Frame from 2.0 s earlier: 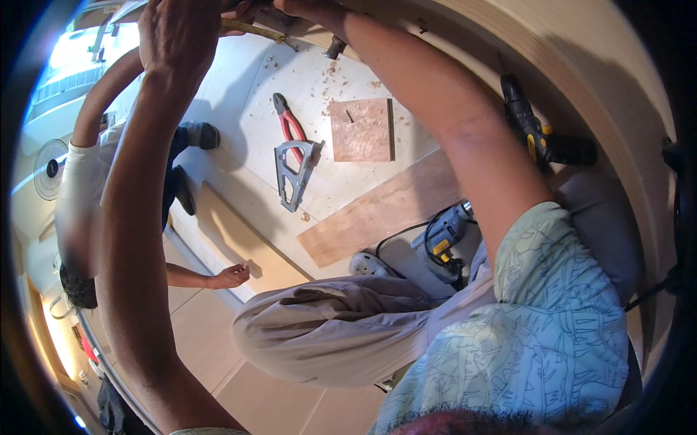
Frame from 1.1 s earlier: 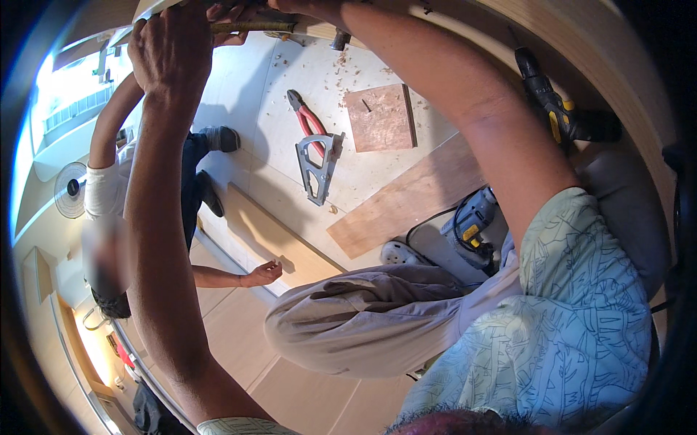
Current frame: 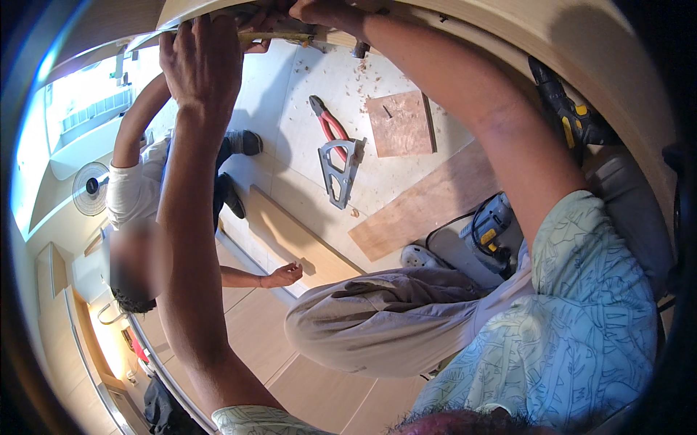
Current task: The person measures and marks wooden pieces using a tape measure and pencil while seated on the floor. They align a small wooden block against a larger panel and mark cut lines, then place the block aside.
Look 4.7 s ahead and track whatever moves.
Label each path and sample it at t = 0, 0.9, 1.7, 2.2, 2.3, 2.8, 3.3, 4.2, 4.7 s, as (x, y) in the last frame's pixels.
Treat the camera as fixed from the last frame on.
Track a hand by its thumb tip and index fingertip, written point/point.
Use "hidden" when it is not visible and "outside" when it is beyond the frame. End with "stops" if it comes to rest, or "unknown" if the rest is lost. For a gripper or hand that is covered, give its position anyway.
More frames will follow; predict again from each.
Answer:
yellow and black tape measure: (257, 35) (293, 223) (317, 206) (319, 208) (320, 206) (320, 208) (339, 111) (356, 83) (360, 83)
left hand: (224, 37)/(216, 26) (295, 222)/(294, 223) (315, 201)/(311, 201) (318, 201)/(314, 202) (318, 202)/(314, 202) (322, 206)/(318, 204) (331, 101)/(334, 96) (348, 73)/(352, 72) (355, 71)/(355, 71)
right hand: (289, 7)/(292, 11) (304, 1)/(310, 6) outside outside outside outside outside outside outside

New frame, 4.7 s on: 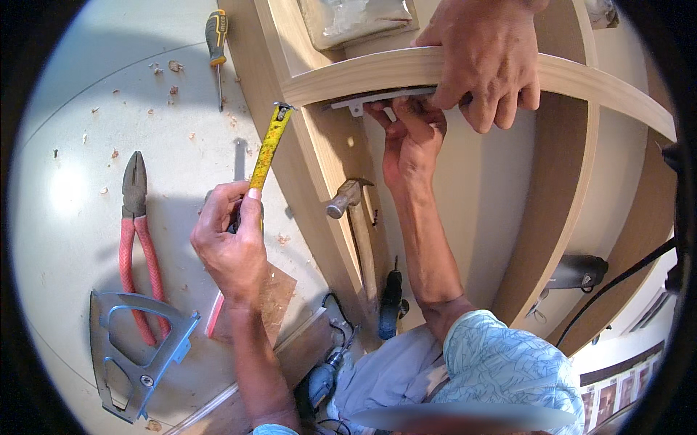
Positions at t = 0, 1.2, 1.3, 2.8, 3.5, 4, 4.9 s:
yellow and black tape measure: (240, 213) (345, 244) (343, 244) (485, 192) (491, 207) (490, 206) (473, 220)
gray metal hinge bracket: (381, 99) (311, 77) (311, 76) hidden hidden hidden hidden
left hand: (250, 192)/(247, 190) (272, 189)/(246, 176) (275, 194)/(251, 184) (563, 126)/(555, 111) (533, 132)/(530, 123) (527, 131)/(525, 125) (525, 143)/(524, 135)
right hand: (396, 97)/(403, 87) (335, 65)/(339, 63) (331, 67)/(336, 66) (325, 62)/(332, 47) (333, 61)/(340, 45) (336, 53)/(348, 37) (324, 64)/(332, 34)

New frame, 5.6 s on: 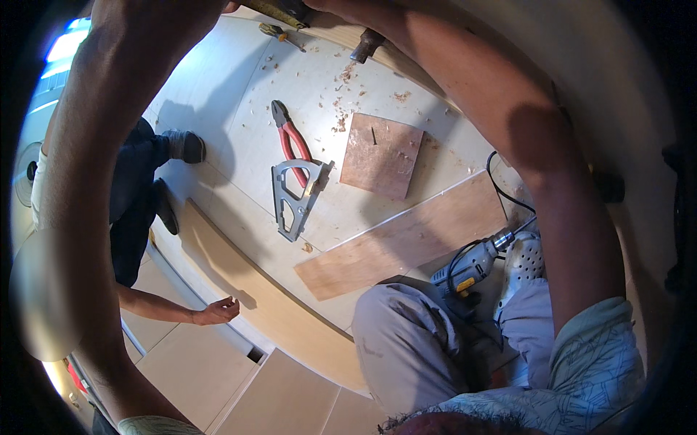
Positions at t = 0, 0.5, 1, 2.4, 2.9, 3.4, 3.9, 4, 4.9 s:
yellow and black tape measure: (270, 11) (259, 6) (209, 34) (364, 212) stops
small square plywood block: (381, 156) (381, 156) (381, 156) (318, 138) (329, 64) (386, 72) (412, 94) (368, 75) (328, 67)
wooden-handled claw hammer: (369, 45) (369, 45) (369, 45) (369, 45) (369, 45) (369, 45) (477, 156) (466, 101) (466, 101)
left hand: outside outside (191, 23)/(189, 3) (300, 142)/(277, 133) (295, 75)/(298, 83) (345, 54)/(339, 50) (382, 77)/(373, 72) (327, 72)/(322, 73) (287, 70)/(287, 77)

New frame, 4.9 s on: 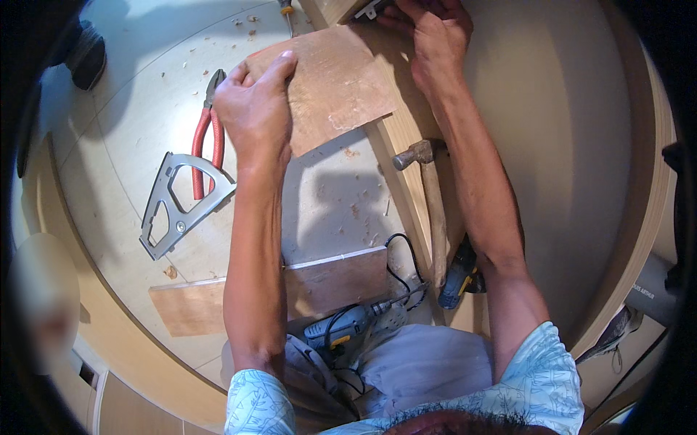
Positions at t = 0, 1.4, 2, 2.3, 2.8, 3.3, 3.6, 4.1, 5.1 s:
gray metal hinge bracket: (371, 10) (362, 13) (362, 11) (360, 1) outside outside outside (410, 2) (410, 2)
left hand: (290, 54)/(267, 57) (276, 51)/(258, 51) (271, 50)/(254, 53) (266, 51)/(261, 49) (270, 48)/(263, 45) (268, 46)/(259, 43) (266, 45)/(257, 44) (273, 43)/(270, 45) (272, 38)/(260, 43)
right hand: outside outside outside outside outside outside outside (464, 84)/(463, 77) (455, 309)/(478, 300)

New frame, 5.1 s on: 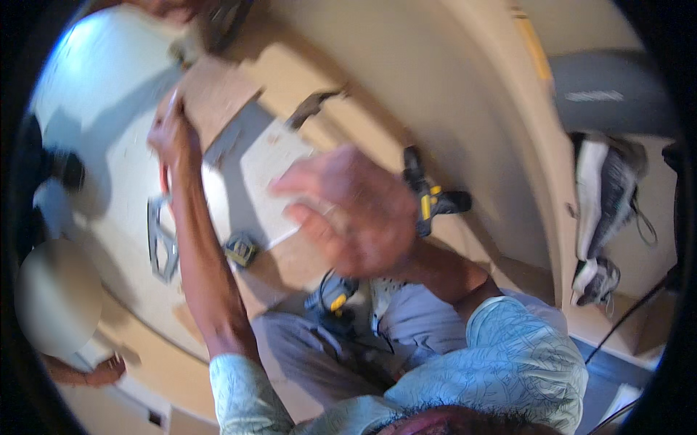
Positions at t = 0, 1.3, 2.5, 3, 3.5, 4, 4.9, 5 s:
small square plywood block: (216, 98) (204, 102) (205, 102) (204, 102) (201, 103) stops
yellow pencil: (534, 46) (310, 86) (234, 46) hidden hidden hidden hidden hidden
right hand: (299, 205)/(283, 184) (303, 77)/(297, 83) (247, 44)/(246, 39) unknown

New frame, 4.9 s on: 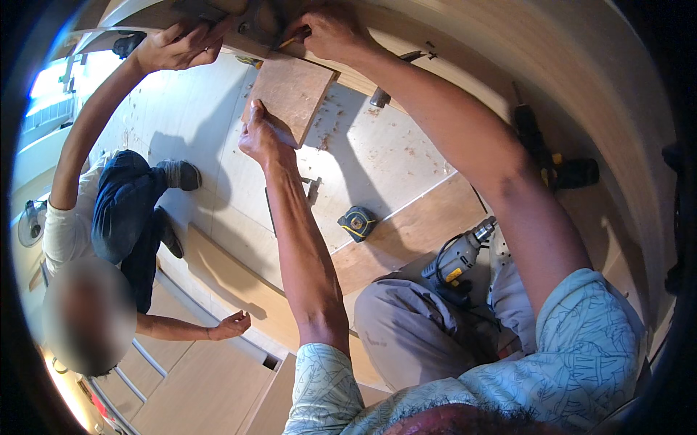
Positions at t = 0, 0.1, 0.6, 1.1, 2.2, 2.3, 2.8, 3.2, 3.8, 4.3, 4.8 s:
small square plywood block: (291, 98) (291, 98) (291, 97) (291, 97) (289, 101) (289, 101) (290, 98) (290, 97) (290, 97) (294, 100) (317, 181)
yellow pencil: hidden hidden hidden hidden hidden hidden hidden (289, 43) (290, 45) (308, 41) (353, 70)
left hand: (258, 102)/(260, 102) (257, 102)/(259, 101) (257, 102)/(259, 101) (257, 102)/(259, 102) (256, 105)/(258, 104) (255, 105)/(258, 104) (253, 102)/(259, 102) (256, 103)/(259, 101) (254, 102)/(259, 103) (259, 105)/(264, 105) (266, 181)/(282, 148)

